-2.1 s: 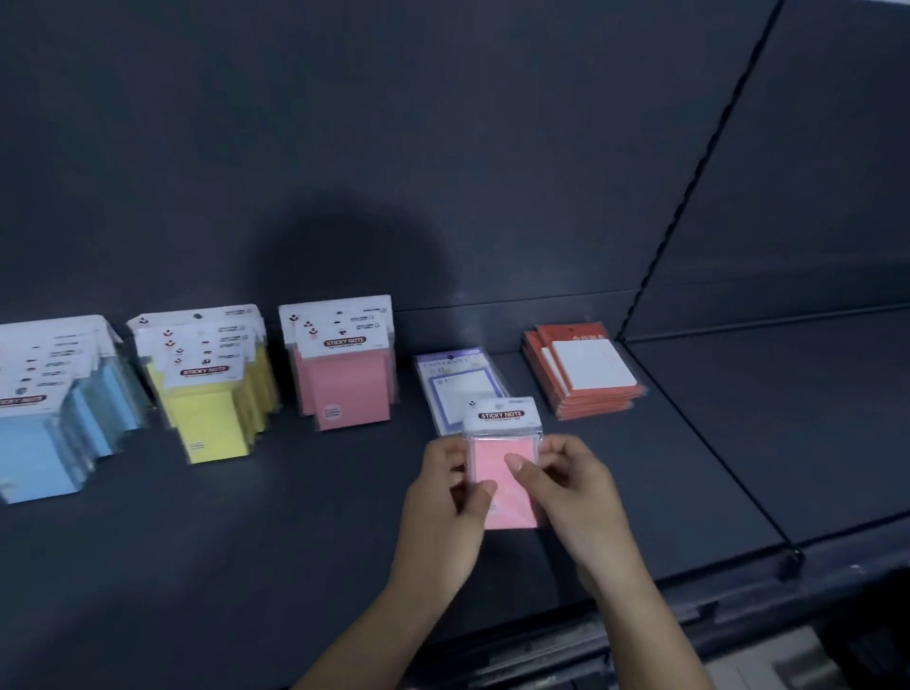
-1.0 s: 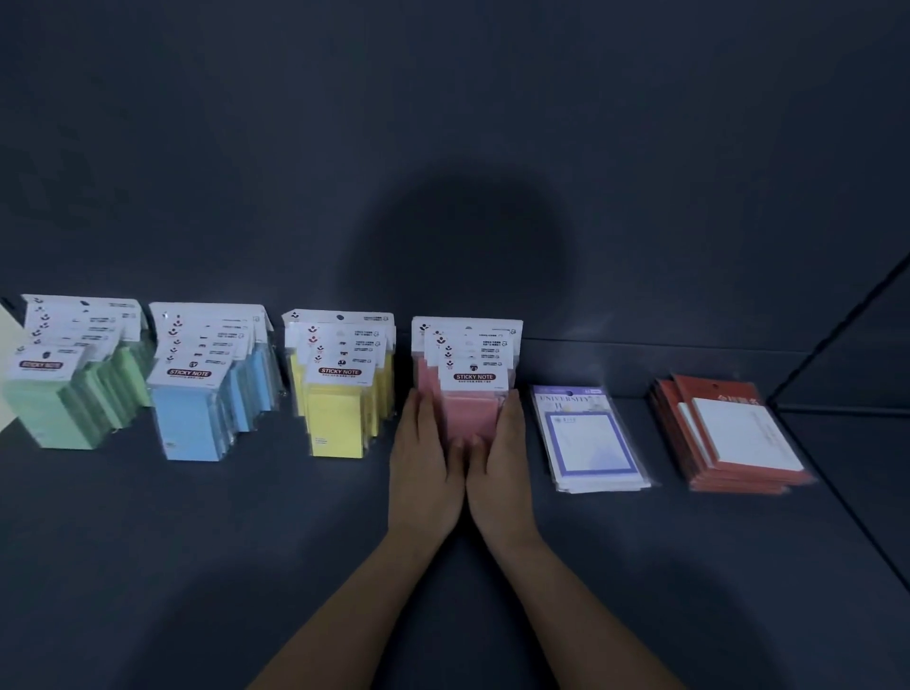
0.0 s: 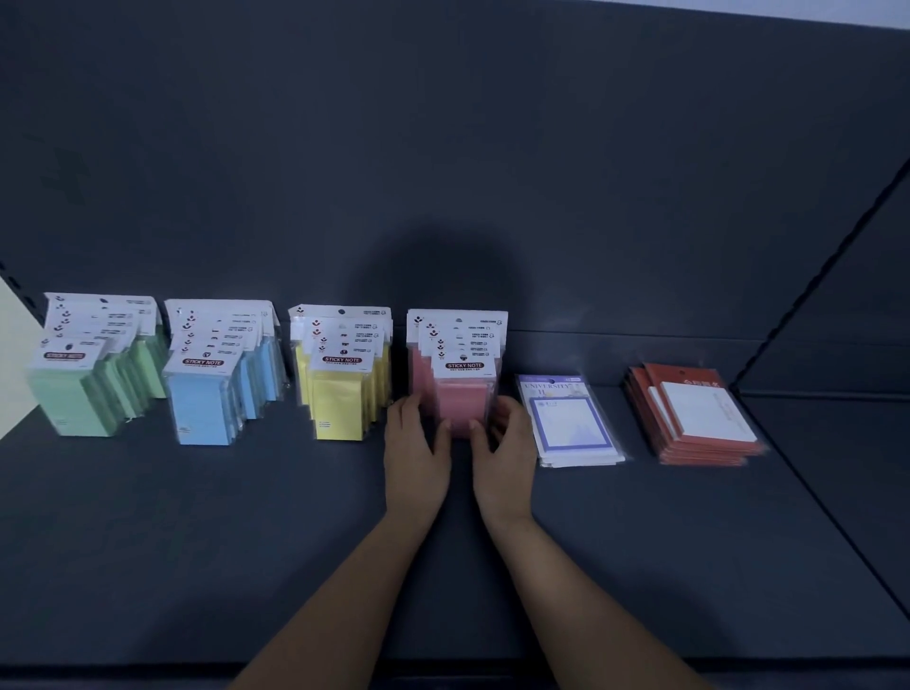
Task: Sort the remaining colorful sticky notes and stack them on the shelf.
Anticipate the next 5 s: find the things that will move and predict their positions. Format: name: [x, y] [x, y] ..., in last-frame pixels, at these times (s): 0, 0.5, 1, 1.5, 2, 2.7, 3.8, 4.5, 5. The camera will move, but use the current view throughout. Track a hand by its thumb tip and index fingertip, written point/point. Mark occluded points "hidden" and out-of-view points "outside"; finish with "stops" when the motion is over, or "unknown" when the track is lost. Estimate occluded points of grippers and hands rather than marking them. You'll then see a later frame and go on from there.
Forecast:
stack of purple-bordered note packs: [569, 421] [569, 421] [569, 421] [566, 417] [581, 413] [592, 398] [575, 378] [575, 359] [578, 360]
left hand: [442, 422]/[421, 394] [443, 416]/[429, 390] [445, 418]/[424, 385] [565, 446]/[557, 416] [574, 424]/[559, 416] [550, 425]/[558, 381] [553, 416]/[552, 373] [553, 383]/[526, 355] [497, 393]/[476, 380]
right hand: [474, 424]/[492, 397] [470, 422]/[484, 393] [469, 423]/[483, 396] [580, 438]/[592, 406] [592, 437]/[602, 414] [578, 431]/[605, 397] [578, 413]/[597, 372] [586, 391]/[613, 359] [533, 410]/[540, 361]

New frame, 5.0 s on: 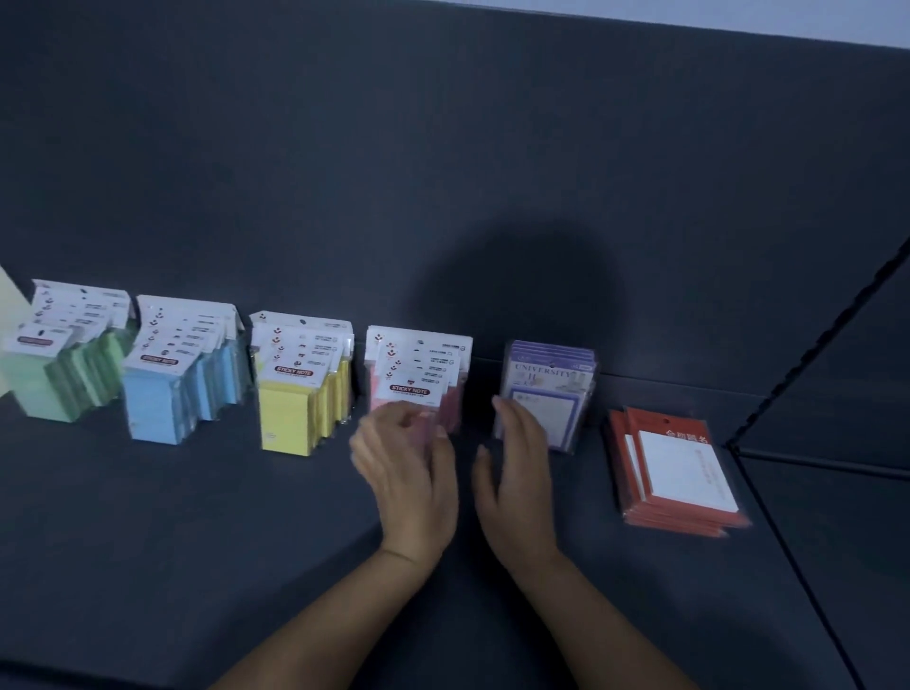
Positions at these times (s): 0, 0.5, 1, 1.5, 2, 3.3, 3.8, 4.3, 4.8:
stack of red note packs: [677, 472] [677, 472] [677, 472] [677, 472] [677, 472] [690, 494] [683, 504] [676, 493] [667, 465]
left hand: [433, 427]/[419, 409] [400, 420]/[391, 390] [400, 418]/[393, 383] [399, 414]/[391, 380] [399, 416]/[395, 386] [695, 513]/[672, 469] [648, 516]/[636, 413] [665, 512]/[643, 414] [660, 503]/[652, 445]
right hand: [482, 447]/[495, 396] [388, 442]/[445, 402] [387, 444]/[449, 405] [390, 441]/[460, 402] [387, 440]/[462, 407] [703, 497]/[696, 474] [705, 504]/[741, 428] [712, 458]/[712, 421] [660, 525]/[686, 469]

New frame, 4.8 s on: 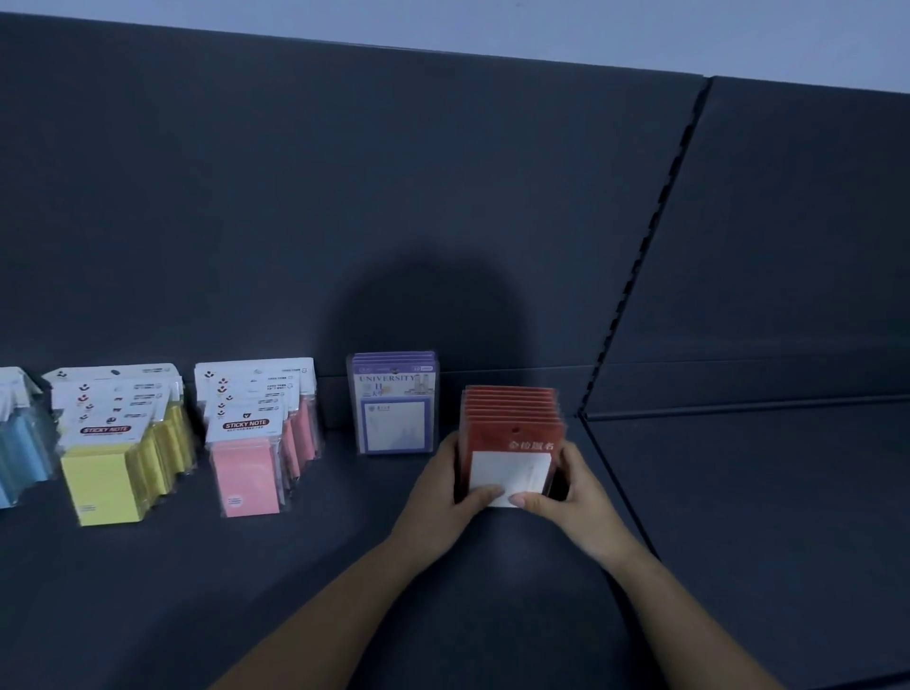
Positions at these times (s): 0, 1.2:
stack of red note packs: [510, 445] [506, 406]
left hand: [503, 482]/[488, 430] [489, 429]/[447, 390]
right hand: [512, 502]/[529, 445] [506, 449]/[528, 397]

